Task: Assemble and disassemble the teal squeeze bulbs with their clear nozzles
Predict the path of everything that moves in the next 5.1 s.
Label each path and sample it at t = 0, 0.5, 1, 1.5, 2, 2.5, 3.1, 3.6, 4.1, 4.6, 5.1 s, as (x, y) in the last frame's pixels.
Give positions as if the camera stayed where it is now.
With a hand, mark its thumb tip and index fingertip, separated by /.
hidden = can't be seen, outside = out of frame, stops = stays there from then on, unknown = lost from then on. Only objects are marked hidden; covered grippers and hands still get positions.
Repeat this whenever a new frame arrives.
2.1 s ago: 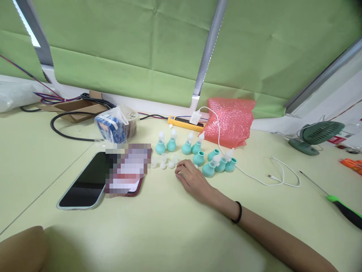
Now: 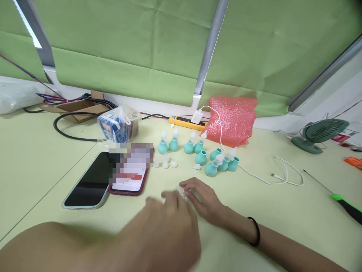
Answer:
clear nozzle tube: (182, 193) (184, 187) (185, 181) (190, 183) (191, 182) (192, 180) (195, 180) (204, 174) (192, 191) (193, 199) (190, 200)
left hand: (176, 231)/(171, 226) (176, 193)/(180, 188) (181, 189)/(188, 182) (189, 187)/(191, 182) (191, 187)/(190, 181) (193, 187)/(190, 179) (197, 187)/(193, 175) (212, 178)/(202, 174) (203, 193)/(196, 190) (200, 201)/(199, 200) (197, 206)/(193, 203)
right hand: (188, 193)/(185, 194) (195, 183)/(193, 186) (197, 185)/(194, 186) (196, 185)/(192, 185) (197, 187)/(193, 187) (195, 187)/(195, 183) (194, 187)/(197, 179) (200, 180)/(204, 175) (196, 195)/(193, 191) (198, 203)/(197, 198) (195, 204)/(194, 198)

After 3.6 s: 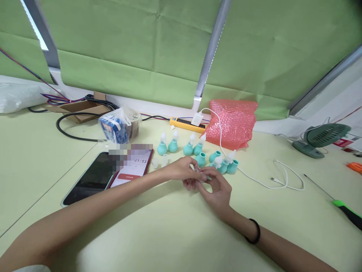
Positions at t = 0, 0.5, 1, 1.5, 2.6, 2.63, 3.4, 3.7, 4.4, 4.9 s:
clear nozzle tube: (201, 176) (188, 193) (189, 201) (186, 202) (189, 200) (189, 200) (189, 197) (189, 198) (189, 201) (194, 202)
left hand: (209, 180)/(200, 176) (199, 195)/(193, 192) (196, 203)/(195, 202) (193, 208)/(189, 205) (192, 198)/(191, 199) (193, 198)/(191, 199) (193, 201)/(194, 196) (192, 199)/(192, 196) (194, 202)/(189, 202) (192, 194)/(195, 186)
right hand: (197, 182)/(201, 177) (193, 197)/(189, 193) (194, 206)/(193, 200) (191, 206)/(190, 200) (190, 205)/(193, 199) (190, 205)/(193, 199) (191, 203)/(192, 195) (191, 203)/(192, 196) (192, 207)/(190, 198) (191, 206)/(190, 200)

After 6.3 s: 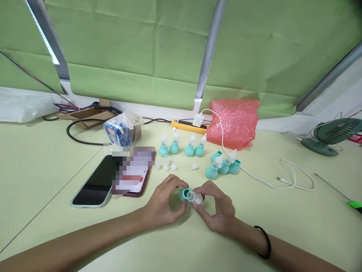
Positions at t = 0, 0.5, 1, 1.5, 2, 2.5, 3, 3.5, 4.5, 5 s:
clear nozzle tube: (195, 197) (198, 193) (195, 197) (193, 196) (191, 200) (191, 204) (192, 200) (189, 191) (185, 186) (187, 189)
teal squeeze bulb: (184, 195) (186, 193) (175, 199) (174, 199) (175, 201) (179, 204) (177, 202) (173, 194) (167, 190) (168, 193)
white nozzle tip: (195, 166) (195, 166) (195, 166) (195, 166) (195, 166) (195, 166) (195, 166) (195, 170) (194, 179) (194, 186)
left hand: (185, 201)/(189, 190) (187, 200)/(192, 184) (183, 204)/(190, 193) (188, 204)/(190, 193) (190, 205)/(188, 196) (191, 208)/(188, 194) (187, 204)/(189, 197) (185, 197)/(185, 189) (181, 191)/(180, 188) (183, 196)/(183, 190)
right hand: (198, 204)/(199, 195) (199, 197)/(201, 197) (197, 200)/(193, 201) (193, 202)/(199, 195) (188, 201)/(191, 200) (188, 196)/(192, 208) (190, 188)/(193, 202) (204, 183)/(187, 172) (199, 183)/(200, 184) (197, 188)/(194, 187)

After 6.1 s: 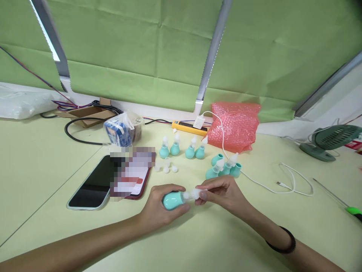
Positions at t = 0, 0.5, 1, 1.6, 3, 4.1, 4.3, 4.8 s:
clear nozzle tube: (188, 196) (188, 198) (186, 196) (187, 197) hidden (198, 155) stops
teal squeeze bulb: (173, 200) (174, 202) (172, 202) (170, 213) (193, 164) stops
white nozzle tip: (196, 194) (194, 196) (194, 194) (193, 193) hidden (199, 150) stops
clear nozzle tube: (166, 168) (166, 168) (166, 168) (166, 168) hidden hidden (194, 199) (191, 203)
left hand: (188, 205)/(185, 196) (188, 205)/(181, 208) (188, 205)/(185, 202) (188, 202)/(184, 213) (180, 194)/(184, 176) (171, 173)/(179, 175) (186, 202)/(189, 203) (185, 209)/(185, 214)
right hand: (200, 197)/(194, 192) (198, 198)/(195, 200) (198, 193)/(195, 200) (193, 190)/(192, 201) (194, 150)/(195, 145) (204, 198)/(196, 197) (205, 192)/(198, 193) (198, 201)/(193, 202)

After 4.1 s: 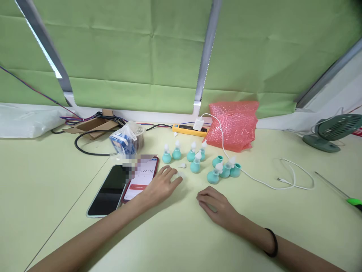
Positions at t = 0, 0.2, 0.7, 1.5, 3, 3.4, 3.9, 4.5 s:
clear nozzle tube: hidden (195, 205) (192, 208) (190, 208) (191, 209) (191, 209) (190, 207) (188, 208)
teal squeeze bulb: (235, 171) (235, 171) (235, 171) (235, 171) (235, 171) (235, 171) (238, 171) (222, 212)
left hand: (174, 182)/(180, 182) (188, 207)/(191, 208) (187, 213)/(189, 217) (187, 216)/(191, 215) (186, 214)/(192, 209) (185, 213)/(190, 213) (186, 211)/(191, 208) (186, 212)/(191, 199)
right hand: (204, 202)/(197, 202) (204, 197)/(199, 198) (198, 206)/(195, 207) (197, 213)/(191, 210) (199, 215)/(198, 208) (242, 163)/(243, 161) (237, 178)/(234, 172) (220, 216)/(212, 212)

